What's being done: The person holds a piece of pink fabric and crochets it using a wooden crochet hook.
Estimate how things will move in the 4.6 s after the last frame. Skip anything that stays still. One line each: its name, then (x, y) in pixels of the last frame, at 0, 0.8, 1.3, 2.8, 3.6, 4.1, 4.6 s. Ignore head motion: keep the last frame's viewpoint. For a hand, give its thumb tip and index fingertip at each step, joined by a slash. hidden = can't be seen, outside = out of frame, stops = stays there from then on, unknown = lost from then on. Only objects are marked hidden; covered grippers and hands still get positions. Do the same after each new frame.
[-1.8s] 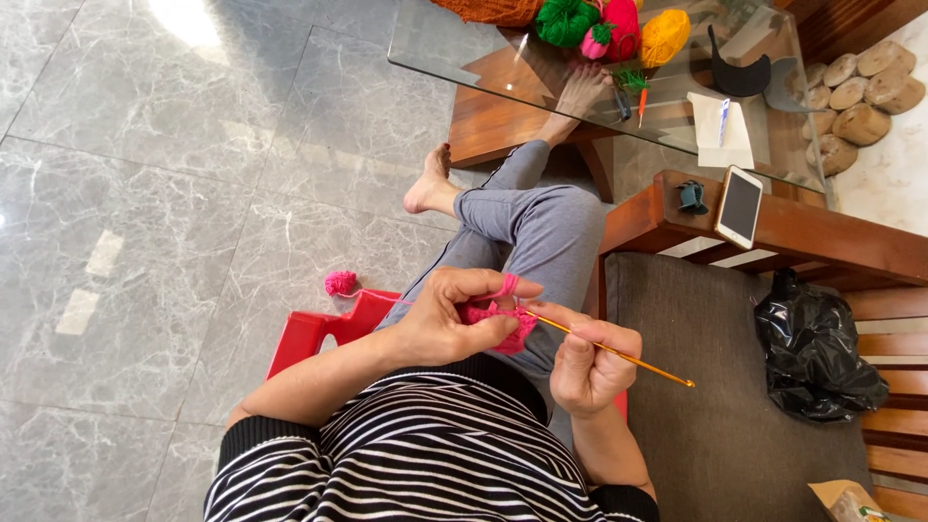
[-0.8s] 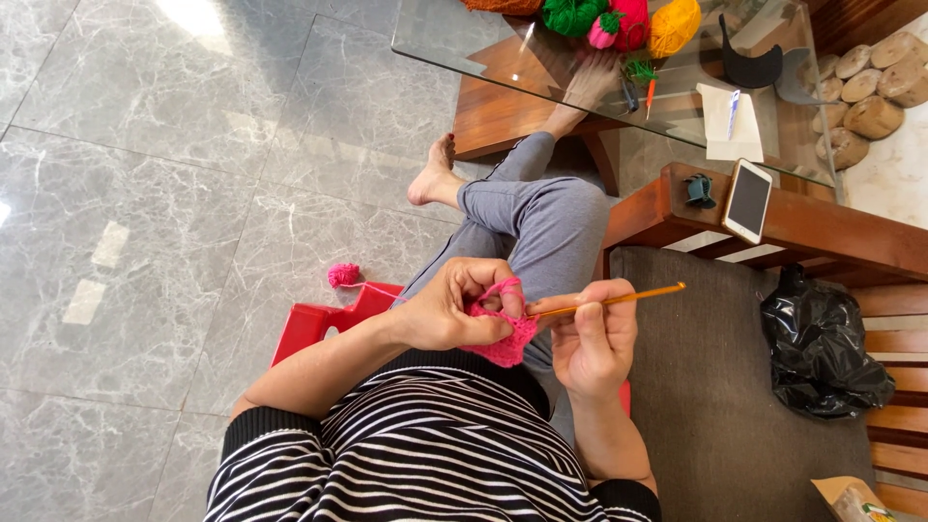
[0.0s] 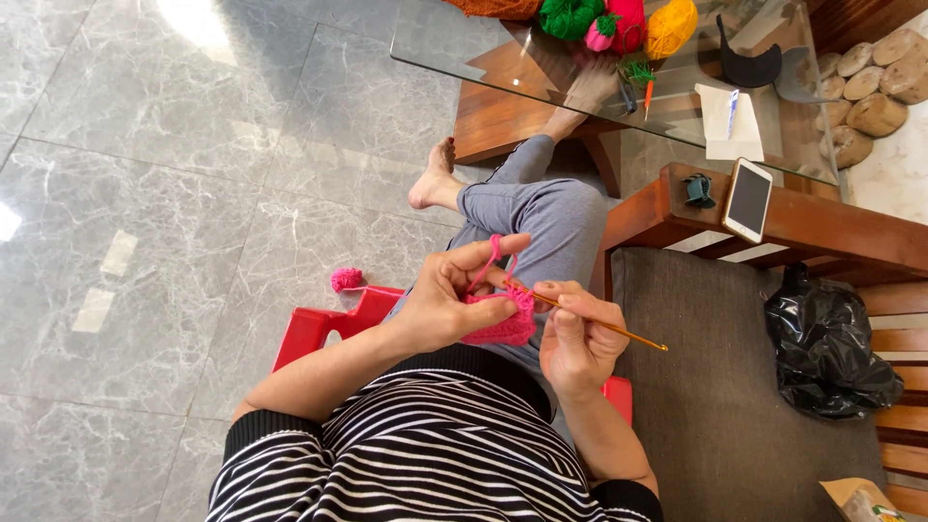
orange-gold crochet hook: (594, 320) (529, 332) (537, 327) (586, 305) (573, 351) (602, 299) (607, 300)
left hand: (517, 309)/(526, 238) (512, 306)/(475, 204) (512, 307)/(472, 207) (520, 327)/(526, 239) (538, 334)/(551, 253) (524, 319)/(541, 262) (519, 315)/(540, 266)
right hand: (564, 311)/(564, 302) (515, 313)/(511, 319) (518, 309)/(519, 309) (576, 312)/(565, 307) (558, 332)/(555, 330) (596, 304)/(586, 300) (599, 301)/(590, 297)

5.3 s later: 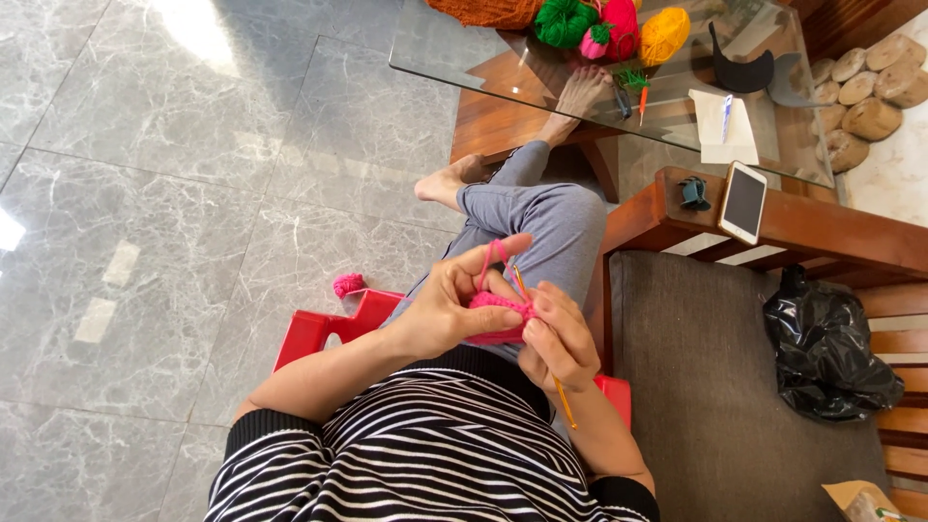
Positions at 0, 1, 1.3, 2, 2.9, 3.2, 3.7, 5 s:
pink crocheted fabric: (499, 318) (506, 319) (527, 354) (508, 320) (490, 323) (482, 346) (502, 330) (482, 352)
orange-gold crochet hook: (544, 348) (570, 315) (629, 338) (576, 343) (597, 351) (594, 318) (553, 331) (587, 322)
small pink yarn ball: (348, 286) (348, 286) (348, 286) (357, 275) (365, 267) stops
left hand: (522, 323)/(527, 236) (519, 320)/(530, 280) (508, 298)/(505, 285) (532, 333)/(486, 202) (510, 315)/(512, 220) (503, 328)/(529, 253) (528, 322)/(527, 241) (506, 344)/(534, 267)
right hand: (525, 328)/(525, 331) (551, 309)/(547, 311) (632, 342)/(619, 339) (554, 333)/(552, 331) (576, 341)/(569, 334) (585, 321)/(574, 317) (531, 324)/(531, 317) (578, 328)/(567, 324)

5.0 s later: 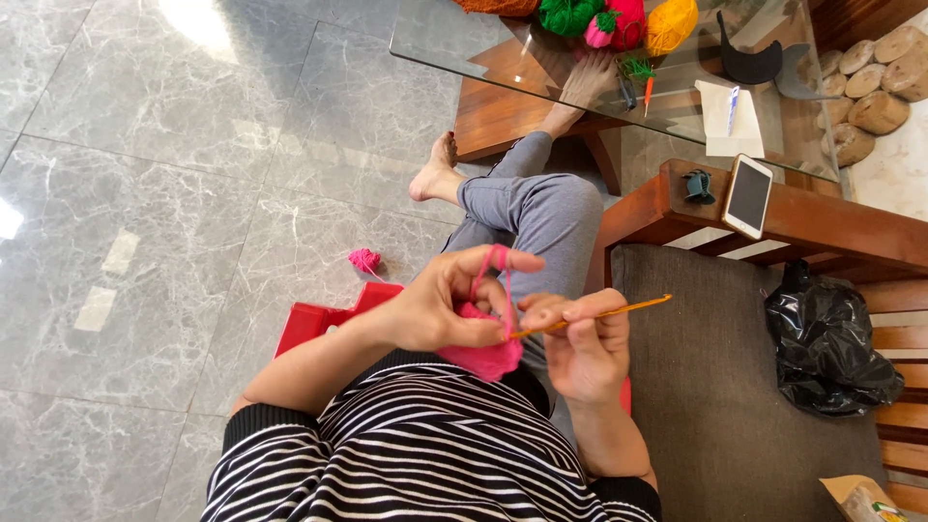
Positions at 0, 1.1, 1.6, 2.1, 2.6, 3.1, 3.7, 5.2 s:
pink crocheted fabric: (483, 347) (515, 326) (504, 323) (497, 319) (500, 326) (499, 326) (508, 314) (507, 315)
orange-gold crochet hook: (590, 316) (585, 350) (610, 319) (601, 350) (544, 355) (600, 366) (574, 336) (608, 352)
left hand: (508, 338)/(537, 260) (531, 337)/(551, 250) (517, 328)/(538, 250) (517, 314)/(534, 252) (525, 339)/(532, 235) (514, 325)/(531, 245) (530, 318)/(535, 243) (517, 297)/(536, 270)
right hand: (580, 322)/(570, 318) (578, 346)/(567, 354) (602, 322)/(590, 316) (567, 339)/(567, 332) (529, 345)/(527, 344) (585, 354)/(580, 347) (553, 329)/(548, 326) (581, 342)/(576, 328)

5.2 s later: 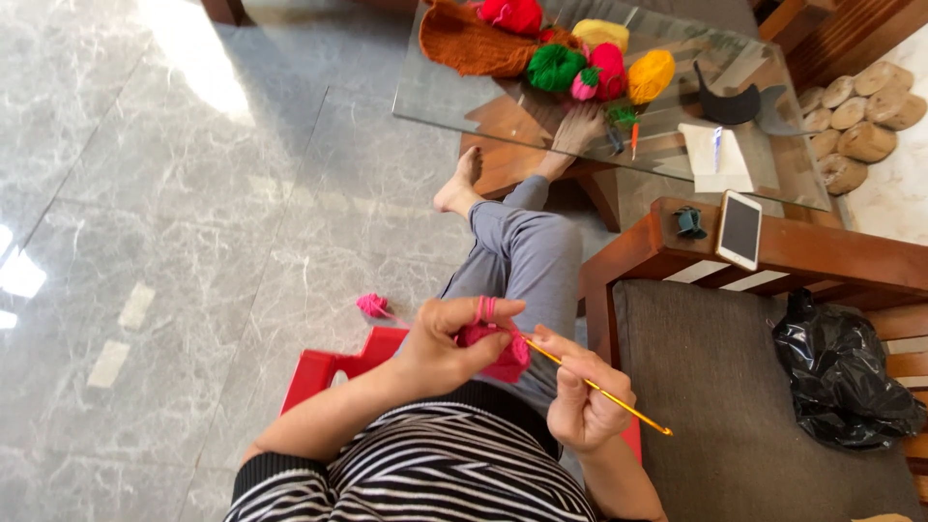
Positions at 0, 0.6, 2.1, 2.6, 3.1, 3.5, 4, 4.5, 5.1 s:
pink crocheted fabric: (497, 352) (501, 362) (503, 359) (507, 358) (526, 358) (510, 362) (508, 355) (499, 354) (494, 355)
orange-gold crochet hook: (594, 386) (580, 319) (604, 336) (568, 344) (617, 347) (588, 350) (584, 375) (552, 374) (539, 367)
left hand: (506, 335)/(522, 309) (518, 345)/(527, 316) (527, 353)/(531, 295) (528, 355)/(528, 295) (515, 335)/(492, 341) (506, 315)/(503, 283) (523, 363)/(520, 295) (520, 347)/(511, 284) (517, 345)/(511, 293)
right hand: (568, 376)/(563, 363) (575, 322)/(564, 322) (582, 337)/(581, 332) (547, 346)/(548, 340) (621, 351)/(614, 349) (583, 354)/(578, 353) (557, 364)/(555, 361) (533, 363)/(530, 365) (528, 360)/(520, 361)

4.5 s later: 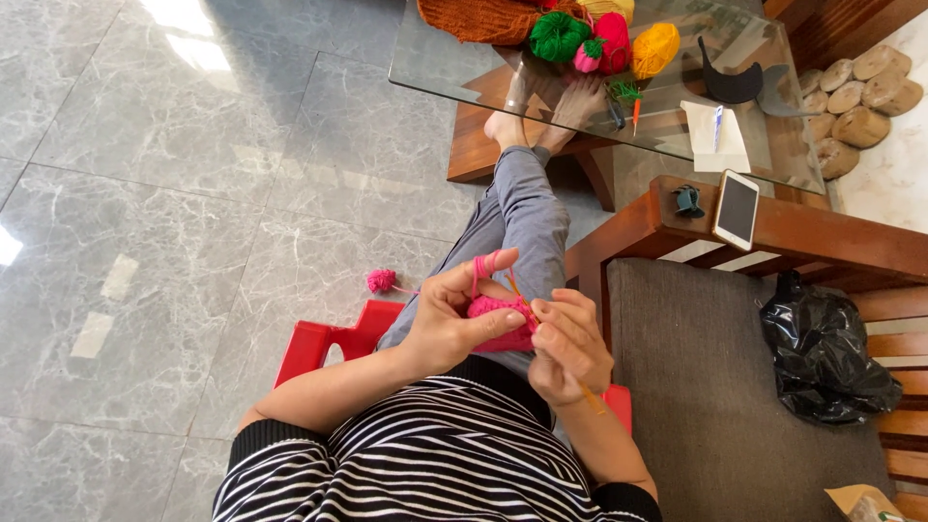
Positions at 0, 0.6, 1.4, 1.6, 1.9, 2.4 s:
pink crocheted fabric: (502, 325) (496, 327) (468, 353) (472, 350) (460, 354) (503, 339)
orange-gold crochet hook: (554, 345) (540, 338) (603, 362) (606, 366) (598, 363) (562, 330)
left hand: (522, 318)/(515, 255) (519, 316)/(513, 265) (500, 337)/(520, 305) (503, 345)/(521, 313) (486, 353)/(507, 329) (528, 334)/(497, 226)
right hand: (535, 335)/(532, 337) (530, 331)/(521, 332) (583, 361)/(577, 350) (583, 365)/(579, 355) (581, 365)/(574, 357) (546, 326)/(546, 321)

